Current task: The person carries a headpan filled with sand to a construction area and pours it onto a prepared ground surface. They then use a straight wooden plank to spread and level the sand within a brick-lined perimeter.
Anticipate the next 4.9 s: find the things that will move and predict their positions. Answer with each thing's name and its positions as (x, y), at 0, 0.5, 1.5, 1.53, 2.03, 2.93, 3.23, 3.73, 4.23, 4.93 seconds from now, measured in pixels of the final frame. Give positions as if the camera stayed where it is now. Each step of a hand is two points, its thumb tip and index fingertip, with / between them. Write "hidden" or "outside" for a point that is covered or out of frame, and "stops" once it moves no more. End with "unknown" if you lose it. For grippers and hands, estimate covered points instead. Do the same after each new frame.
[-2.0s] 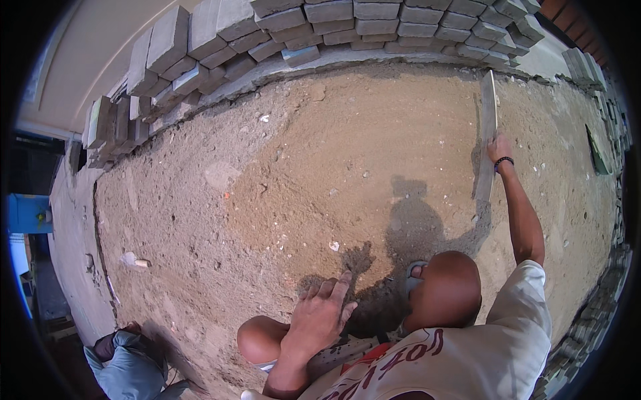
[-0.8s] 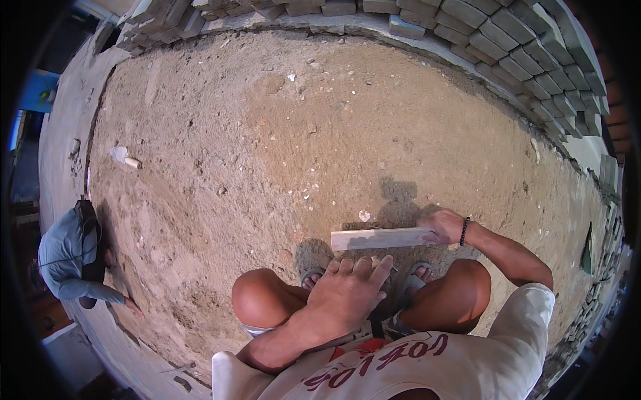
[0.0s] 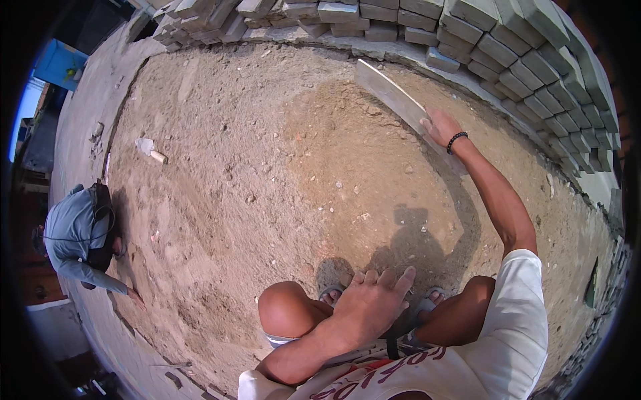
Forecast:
straight wooden plank: (416, 114) (391, 128) (273, 192) (268, 203) (362, 120) (491, 174) (480, 171) (539, 217) (514, 195) (529, 239)
left hand: (400, 304)/(405, 269) (388, 306)/(395, 267) (384, 293)/(387, 253) (382, 292)/(386, 252) (384, 289)/(388, 249) (407, 282)/(413, 245) (421, 274)/(426, 243) (395, 262)/(395, 234) (398, 253)/(402, 229) (383, 268)/(386, 237)
right hand: (424, 124)/(427, 118) (389, 132)/(392, 129) (289, 201)/(287, 191) (287, 211)/(285, 201) (367, 122)/(375, 115) (490, 175)/(497, 176) (482, 180)/(488, 178) (540, 220)/(544, 222) (519, 201)/(523, 196) (527, 248)/(536, 238)

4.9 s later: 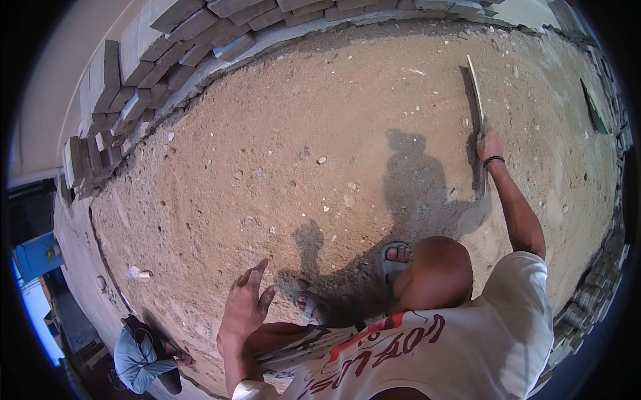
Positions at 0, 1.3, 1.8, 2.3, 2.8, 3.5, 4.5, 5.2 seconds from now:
straight wooden plank: (481, 122) (293, 215) (342, 222) (315, 207) (357, 119) (340, 211) (275, 240) (256, 288)
left hand: (274, 288)/(262, 261) (251, 333)/(233, 310) (254, 332)/(236, 308) (255, 329)/(237, 304) (255, 326)/(239, 300) (266, 322)/(249, 296) (279, 338)/(259, 313) (278, 338)/(259, 314)
right hand: (484, 134)/(488, 115) (309, 206)/(288, 210) (359, 204)/(337, 210) (335, 201)/(317, 202) (379, 131)/(362, 117) (359, 212)/(340, 208) (287, 227)/(268, 228) (260, 284)/(252, 286)

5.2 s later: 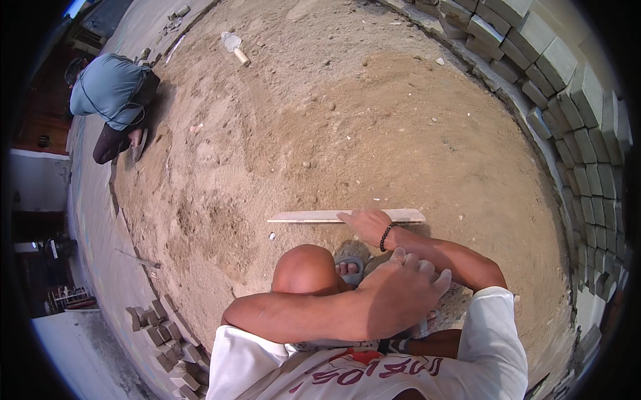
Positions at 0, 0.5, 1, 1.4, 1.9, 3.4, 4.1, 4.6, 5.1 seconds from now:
straight wooden plank: (348, 216) (433, 130) (421, 116) (522, 234) (489, 186) (513, 361) (536, 290) (473, 260) (506, 222)
left hand: (423, 308)/(438, 275) (428, 304)/(451, 270) (431, 292)/(455, 259) (435, 289)/(456, 258) (453, 283)/(470, 255) (411, 241)/(423, 212) (427, 294)/(443, 270) (418, 292)/(435, 269) (397, 388)/(413, 371)
right hand: (357, 219)/(346, 209) (440, 137)/(444, 133) (429, 124)/(432, 120) (525, 237)/(527, 240) (498, 196)/(501, 190) (513, 361)/(513, 364) (529, 299)/(537, 294) (471, 284)/(479, 269) (506, 233)/(513, 218)

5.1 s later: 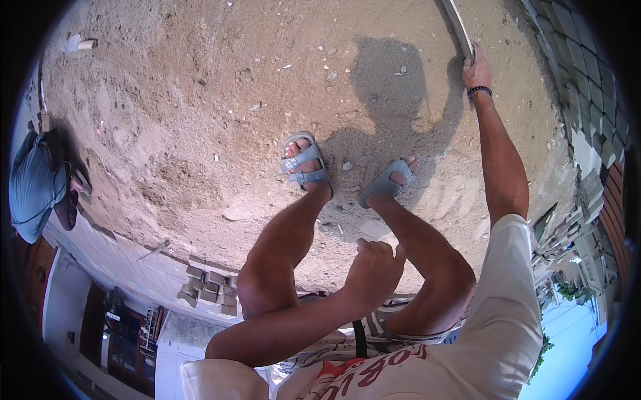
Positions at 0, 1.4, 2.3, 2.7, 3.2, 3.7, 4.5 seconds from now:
straight wooden plank: (466, 46) (427, 136) (358, 153) (392, 54) (352, 159) (351, 111) (361, 139)
left hand: (386, 269)/(396, 246) (415, 292)/(416, 276) (423, 284)/(419, 268) (421, 284)/(417, 268) (426, 282)/(421, 267) (425, 287)/(420, 273) (419, 288)/(414, 275)
right hand: (469, 59)/(474, 42) (436, 152)/(434, 133) (380, 156)/(357, 147) (384, 62)/(380, 39) (369, 154)/(347, 152) (365, 119)/(340, 109) (378, 141)/(354, 134)

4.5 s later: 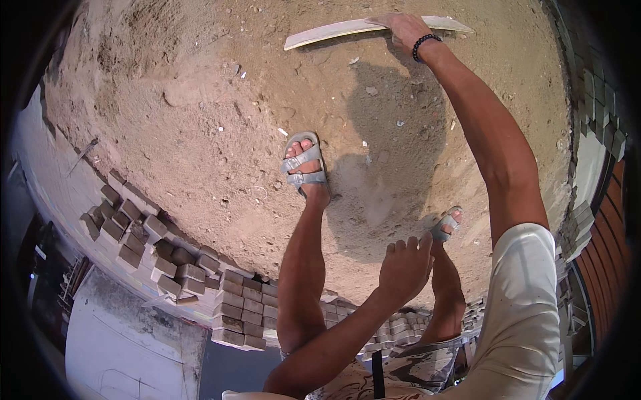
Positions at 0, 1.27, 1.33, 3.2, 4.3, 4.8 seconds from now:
straight wooden plank: (379, 25) (433, 123) (444, 132) (523, 198) (412, 186) outside
left hand: (429, 261)/(425, 235) (423, 278)/(422, 257) (425, 277)/(424, 257) (403, 250)/(396, 231) (419, 257)/(414, 235) (429, 249)/(425, 226)
right hand: (399, 31)/(372, 17) (423, 128)/(432, 126) (441, 139)/(450, 138) (526, 195)/(527, 198) (427, 199)/(415, 186) outside

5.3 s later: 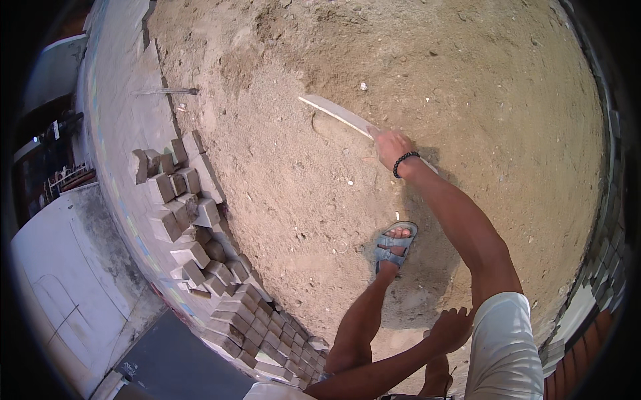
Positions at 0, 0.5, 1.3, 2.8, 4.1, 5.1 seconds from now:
straight wooden plank: (371, 131) (425, 62) (447, 128) (498, 324) (532, 310) (459, 300)
left hand: (468, 328)/(472, 310) (482, 320)/(487, 301) (482, 335)/(484, 314) (426, 344)/(427, 329) (430, 317)/(432, 303) (422, 333)/(424, 318)
right hand: (383, 143)/(371, 125) (425, 69)/(428, 57) (467, 141)/(447, 124) (493, 328)/(492, 330) (529, 312)/(529, 314) (453, 311)/(462, 301)

